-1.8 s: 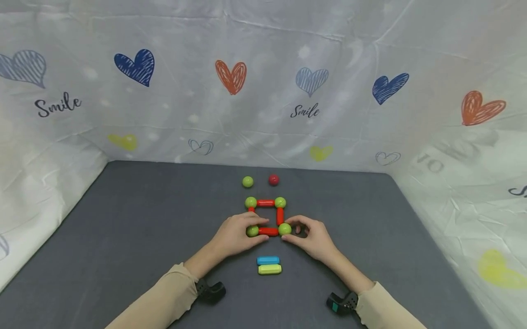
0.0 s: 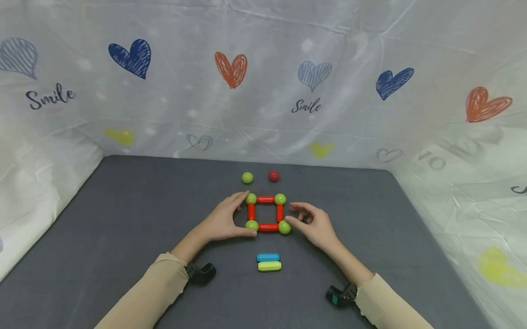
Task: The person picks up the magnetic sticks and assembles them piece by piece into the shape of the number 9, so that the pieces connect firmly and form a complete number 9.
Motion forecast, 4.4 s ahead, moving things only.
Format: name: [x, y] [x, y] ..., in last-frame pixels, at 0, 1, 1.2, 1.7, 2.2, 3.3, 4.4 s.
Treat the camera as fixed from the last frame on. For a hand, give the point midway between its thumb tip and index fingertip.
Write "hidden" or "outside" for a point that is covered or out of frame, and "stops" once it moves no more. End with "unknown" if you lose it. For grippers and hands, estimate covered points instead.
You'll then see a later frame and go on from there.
right hand: [286, 213] [279, 199] [279, 199] [279, 198] [279, 196] [279, 202] [277, 204]

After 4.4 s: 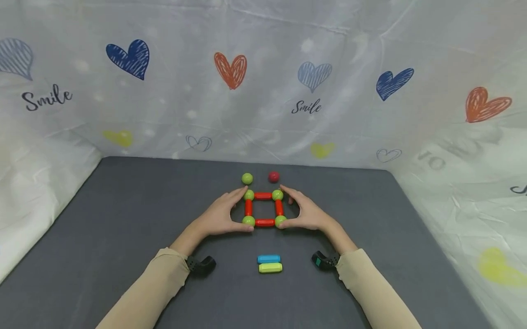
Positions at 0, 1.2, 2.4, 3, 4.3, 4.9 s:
blue magnetic stick: [268, 259] [269, 260] [292, 233] [295, 232] [284, 239] [283, 238]
right hand: [277, 205] [270, 254] [293, 237] [295, 236] [284, 248] [285, 245]

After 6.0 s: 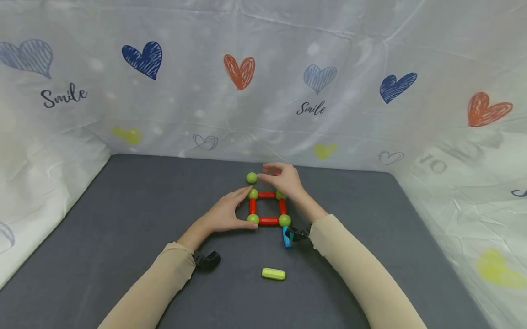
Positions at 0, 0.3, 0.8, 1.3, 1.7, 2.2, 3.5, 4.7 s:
green magnetic ball: [252, 177] [252, 177] [251, 177] [266, 190] [299, 245] [297, 265] [295, 253] [291, 254]
right hand: [259, 172] [252, 171] [249, 175] [264, 192] [296, 247] [297, 266] [293, 255] [291, 258]

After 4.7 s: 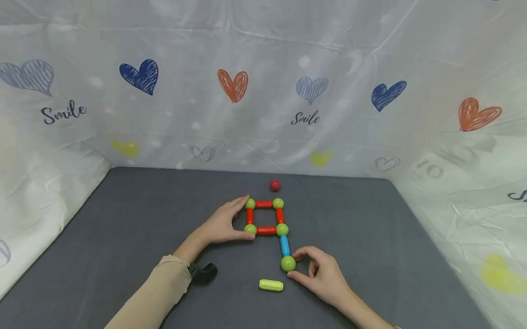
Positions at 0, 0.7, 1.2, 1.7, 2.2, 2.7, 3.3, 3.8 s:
left hand: [251, 216] [287, 232] [285, 247] [286, 243] [244, 211] [248, 217] stops
right hand: [288, 267] [288, 264] [288, 264] [288, 265] [288, 264] [287, 266] [287, 265] [291, 246]

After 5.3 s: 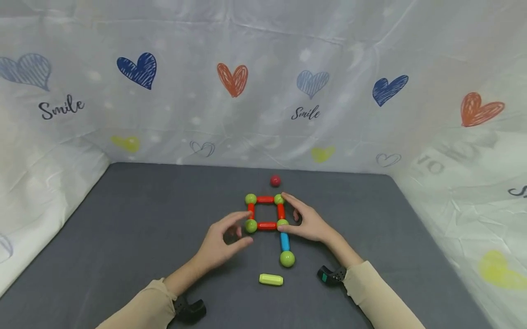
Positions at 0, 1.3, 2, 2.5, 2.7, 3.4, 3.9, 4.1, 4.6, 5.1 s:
yellow-green magnetic stick: [271, 280] [268, 269] [270, 261] stops
red magnetic ball: [275, 181] [275, 181] [275, 181] [275, 181] [275, 181] [275, 181] [276, 182] [275, 183] [276, 181] [262, 187]
left hand: [251, 227] [268, 273] [270, 266] [269, 263] [269, 262] [267, 180] [271, 179] [274, 180] [275, 180] [262, 189]

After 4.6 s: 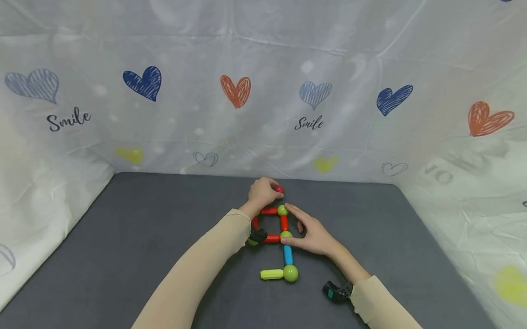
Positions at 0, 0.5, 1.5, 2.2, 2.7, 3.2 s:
red magnetic ball: [279, 191] [264, 197] [249, 269] [249, 269] stops
left hand: [279, 189] [265, 199] [251, 273] [252, 272] [253, 274] [256, 274]
right hand: [282, 222] [282, 221] [282, 232] [274, 277] stops

